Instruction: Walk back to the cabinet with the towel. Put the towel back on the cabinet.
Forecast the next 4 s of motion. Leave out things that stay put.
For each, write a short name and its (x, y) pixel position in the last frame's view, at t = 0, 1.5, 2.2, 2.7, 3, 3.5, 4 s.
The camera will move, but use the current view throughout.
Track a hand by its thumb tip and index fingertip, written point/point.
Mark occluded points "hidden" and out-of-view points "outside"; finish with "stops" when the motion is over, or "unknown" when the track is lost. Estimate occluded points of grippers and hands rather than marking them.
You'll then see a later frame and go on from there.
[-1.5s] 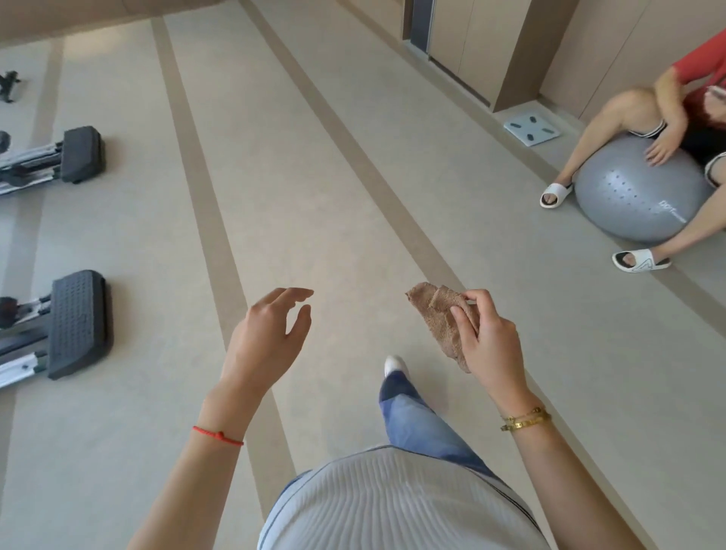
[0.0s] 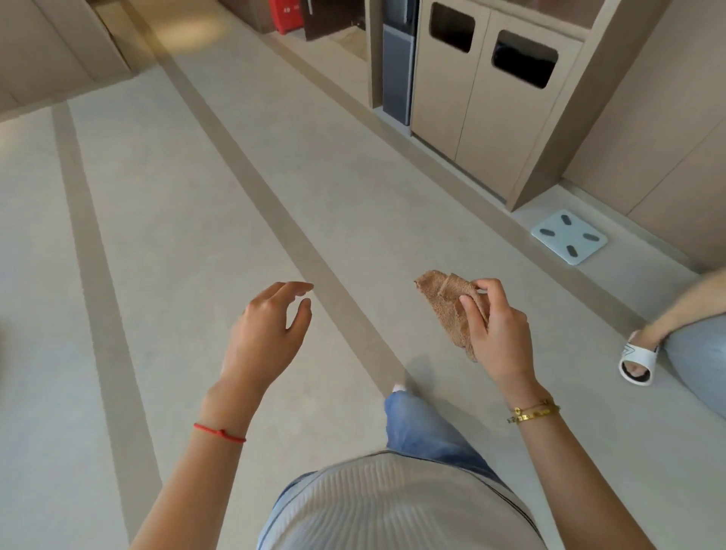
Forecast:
brown towel: (451, 306) (409, 7) outside outside outside outside outside
left hand: (304, 300)/(309, 288) outside outside outside outside outside outside
right hand: (466, 295)/(476, 292) outside/(421, 3) outside outside outside outside outside

